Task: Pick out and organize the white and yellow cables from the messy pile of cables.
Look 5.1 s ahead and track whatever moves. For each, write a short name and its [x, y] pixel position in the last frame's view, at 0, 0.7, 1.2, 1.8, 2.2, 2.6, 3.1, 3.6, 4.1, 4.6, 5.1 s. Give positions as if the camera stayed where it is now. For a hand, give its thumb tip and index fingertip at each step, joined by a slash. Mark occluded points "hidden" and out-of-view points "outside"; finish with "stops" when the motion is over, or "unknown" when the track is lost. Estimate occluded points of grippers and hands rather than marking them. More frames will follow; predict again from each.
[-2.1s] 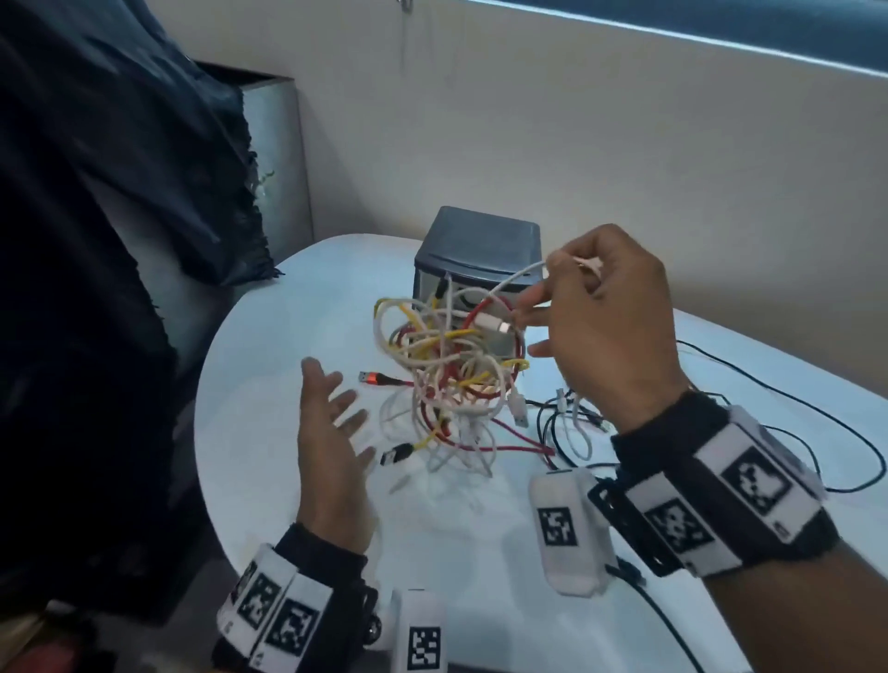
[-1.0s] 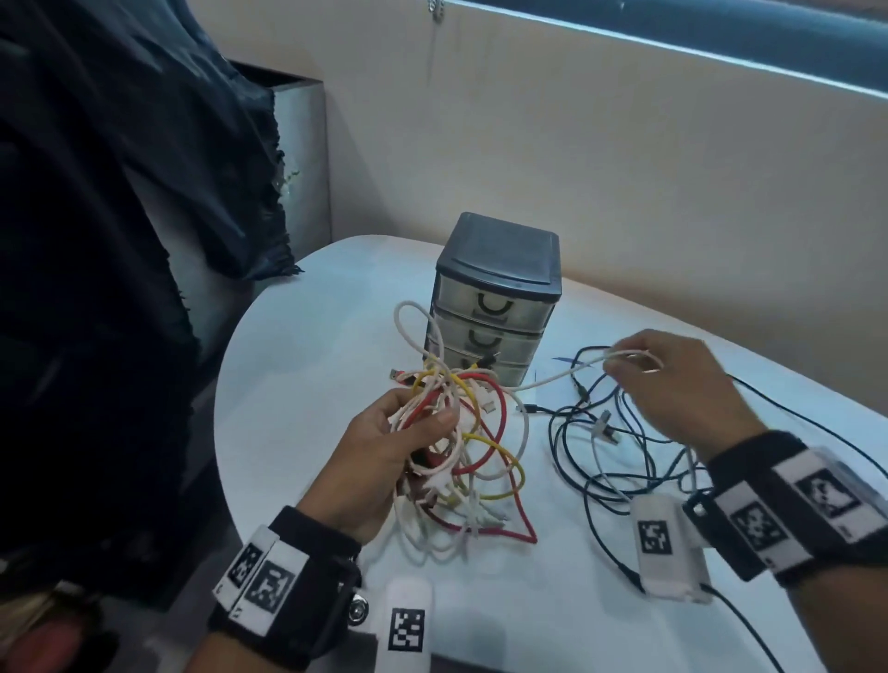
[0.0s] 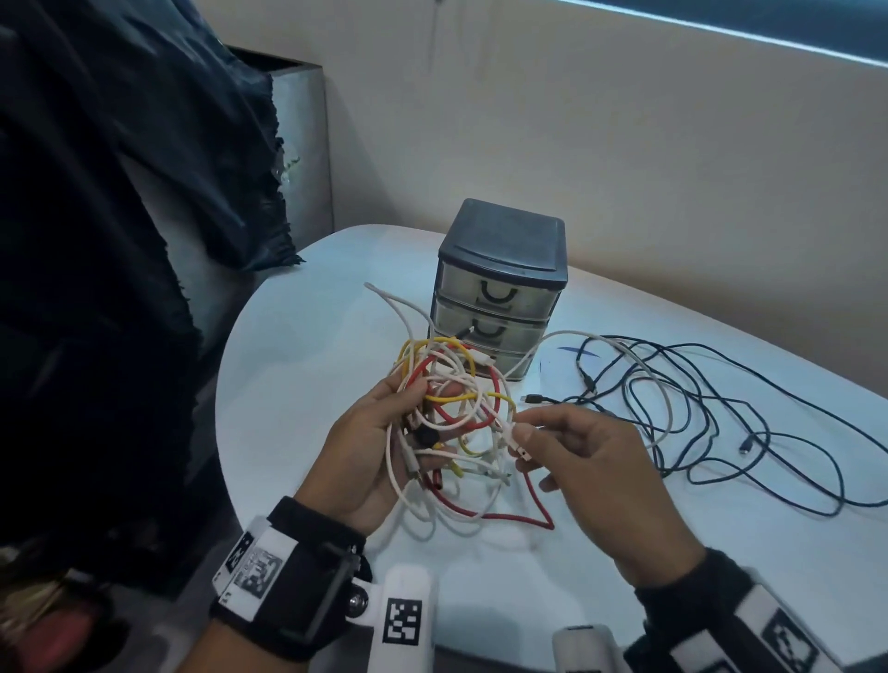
tangled bundle of red, white and yellow cables: [455, 416] [469, 424] [439, 416] [465, 433] [482, 444] [464, 428] [480, 416] [466, 435] [439, 423] [443, 427] [408, 417]
yellow cable: [447, 382] [473, 403] [445, 426] [481, 420] [489, 441] [467, 400] [470, 395] [462, 407] [436, 402] [443, 417] [401, 402]
left hand: [427, 381]/[449, 368] [435, 399]/[463, 379] [386, 385]/[395, 403] [435, 383]/[459, 372] [458, 392]/[484, 394] [446, 384]/[464, 397] [474, 404]/[458, 381] [434, 387]/[447, 405] [433, 390]/[428, 382] [432, 394]/[434, 386] [391, 397]/[394, 383]
right hand: [516, 427]/[512, 424] [546, 363]/[533, 326] [516, 409]/[494, 398] [554, 393]/[540, 385] [503, 396]/[478, 389] [477, 443]/[485, 454] [526, 388]/[527, 399] [524, 471]/[561, 468] [565, 405]/[547, 353] [493, 396]/[508, 402] [683, 417]/[693, 365]

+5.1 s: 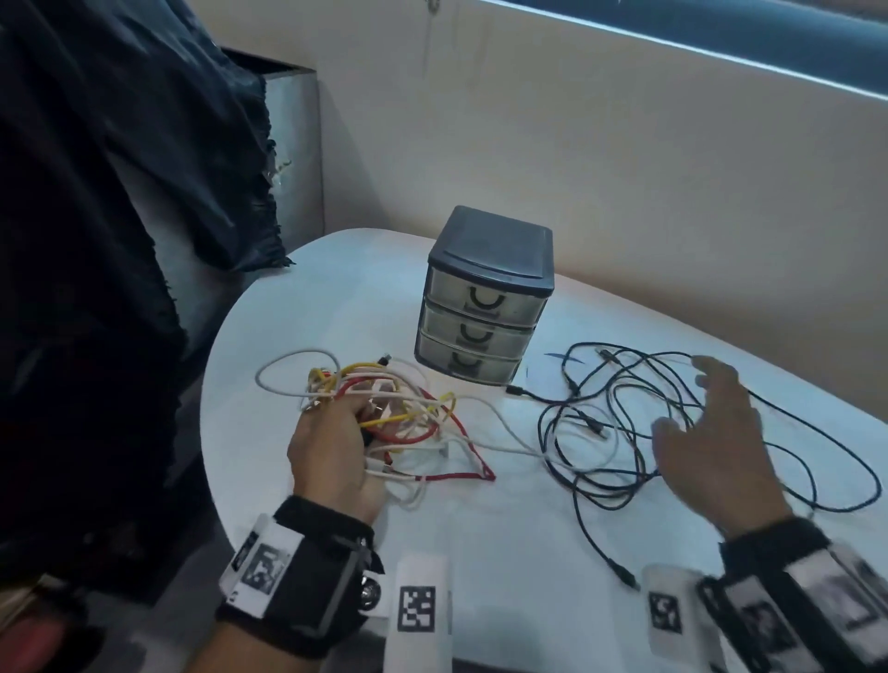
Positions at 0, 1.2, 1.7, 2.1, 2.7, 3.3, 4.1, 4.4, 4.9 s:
tangled bundle of red, white and yellow cables: [395, 420] [379, 406] [399, 399] [429, 415] [443, 420] [428, 417] [378, 405] [388, 409] [405, 416]
white cable: [555, 455] [555, 455] [555, 455] [555, 455] [660, 424] [678, 331] [592, 336] [613, 341] [644, 346]
yellow cable: [388, 405] [372, 371] [408, 364] [436, 384] [436, 394] [424, 391] [374, 377] [388, 390] [412, 414]
left hand: [379, 400]/[383, 386] [351, 376]/[358, 377] [374, 368]/[386, 369] [415, 384]/[430, 370] [414, 382]/[432, 380] [388, 383]/[399, 395] [334, 375]/[347, 372] unknown
right hand: [664, 423]/[674, 372] [589, 393]/[592, 372] [481, 409]/[458, 411] [486, 468]/[464, 467] [514, 441]/[504, 446] [682, 386]/[659, 393] [617, 347]/[639, 385] unknown

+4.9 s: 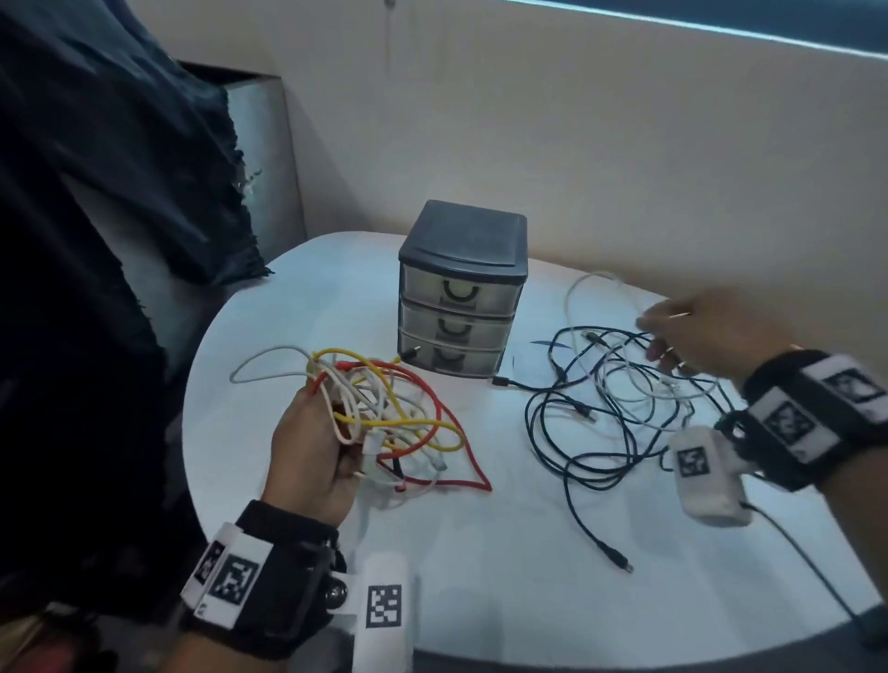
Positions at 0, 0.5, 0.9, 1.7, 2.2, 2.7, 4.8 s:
tangled bundle of red, white and yellow cables: [382, 416] [413, 427] [449, 429] [435, 453] [428, 454] [423, 454] [396, 448]
white cable: [617, 326] [658, 364] [658, 364] [658, 364] [658, 364] [658, 364] hidden
white cable: hidden hidden hidden [500, 407] [529, 378] [541, 429] [640, 374]
yellow cable: [388, 413] [409, 437] [457, 427] [423, 471] [419, 466] [423, 468] [389, 449]
left hand: [351, 375]/[365, 381] [394, 380]/[410, 392] [402, 396]/[438, 390] [419, 394]/[407, 421] [411, 434]/[420, 422] [405, 394]/[409, 409] [391, 371]/[392, 407]
right hand: [636, 322]/[640, 330] [430, 467]/[436, 440] [526, 411]/[525, 396] [519, 422]/[512, 439] [585, 385]/[571, 386] [633, 399]/[584, 441] [669, 278]/[674, 248]

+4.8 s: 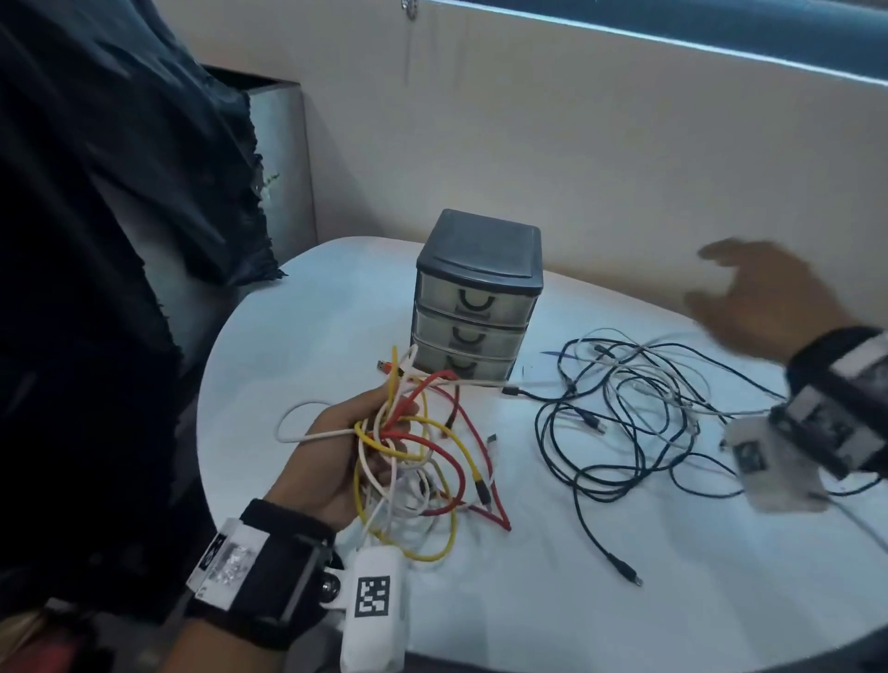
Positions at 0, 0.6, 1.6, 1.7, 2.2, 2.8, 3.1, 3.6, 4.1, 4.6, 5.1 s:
tangled bundle of red, white and yellow cables: [416, 455] [428, 466] [443, 455] [445, 461] [465, 472] [448, 469] [443, 467] [439, 487] [426, 473] [438, 472] [450, 489]
white cable: hidden hidden hidden hidden hidden hidden hidden [464, 389] [520, 355] [488, 388] [451, 345]
yellow cable: [409, 455] [421, 473] [433, 455] [436, 471] [472, 482] [454, 485] [440, 477] [431, 487] [423, 473] [431, 472] [442, 490]
left hand: [414, 379]/[412, 414] [415, 387]/[440, 418] [430, 396]/[449, 411] [448, 414]/[457, 427] [451, 420]/[459, 428] [418, 406]/[432, 420] [411, 404]/[432, 406] [433, 399]/[453, 412] [413, 390]/[427, 412] [397, 362]/[431, 447] [464, 421]/[447, 446]
right hand: [684, 295]/[689, 266] [459, 353]/[457, 369] [471, 430]/[458, 418] [479, 418]/[469, 427] [509, 386]/[499, 394] [462, 415]/[477, 434] [472, 362]/[468, 399] [445, 382]/[444, 377] [556, 346]/[560, 370] [509, 380]/[493, 338] [457, 314]/[445, 318]

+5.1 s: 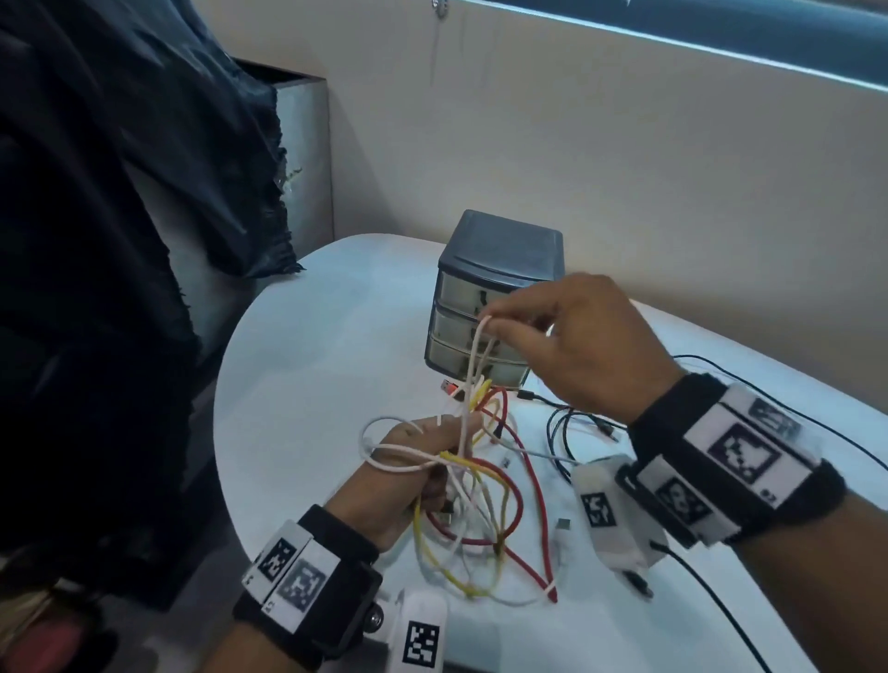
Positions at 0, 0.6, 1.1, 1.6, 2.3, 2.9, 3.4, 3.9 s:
tangled bundle of red, white and yellow cables: [469, 493] [453, 478] [422, 459] [392, 442] [406, 430] [373, 421] [399, 420] [433, 425]
white cable: [479, 347] [501, 402] [570, 362] [746, 366] [675, 428] hidden hidden hidden
long white cable: hidden hidden hidden hidden hidden hidden [476, 357] [595, 290]
yellow cable: [461, 493] [453, 499] [411, 459] [388, 442] [412, 438] [380, 424] [406, 416] [447, 414]
left hand: [486, 424]/[466, 448] [448, 398]/[451, 435] [373, 359]/[394, 408] [341, 347]/[349, 405] [322, 352]/[356, 398] [318, 359]/[331, 403] [338, 356]/[354, 395] [380, 364]/[393, 380]
right hand: [484, 316]/[471, 320] [516, 390]/[534, 405] [622, 370]/[617, 395] [766, 319]/[762, 340] [500, 451]/[497, 460] [468, 417]/[451, 405] [497, 356]/[491, 366] [666, 244]/[659, 270]

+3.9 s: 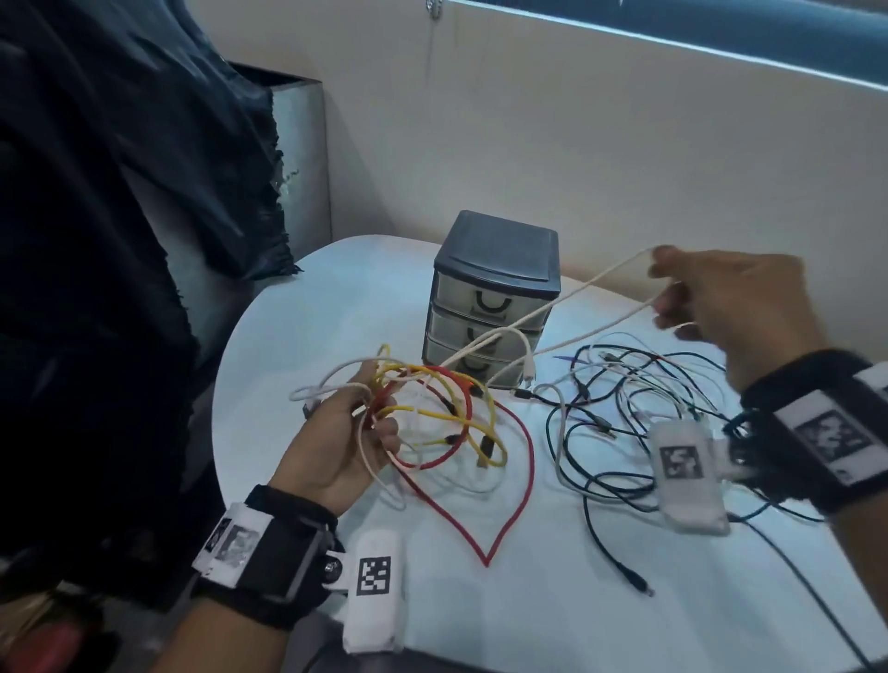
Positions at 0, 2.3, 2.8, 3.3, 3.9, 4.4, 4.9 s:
tangled bundle of red, white and yellow cables: [430, 423] hidden hidden hidden [393, 434] [387, 431] [379, 426]
long white cable: [590, 289] hidden hidden hidden [663, 412] stops
yellow cable: [444, 412] hidden hidden hidden [464, 419] [459, 416] [476, 421]

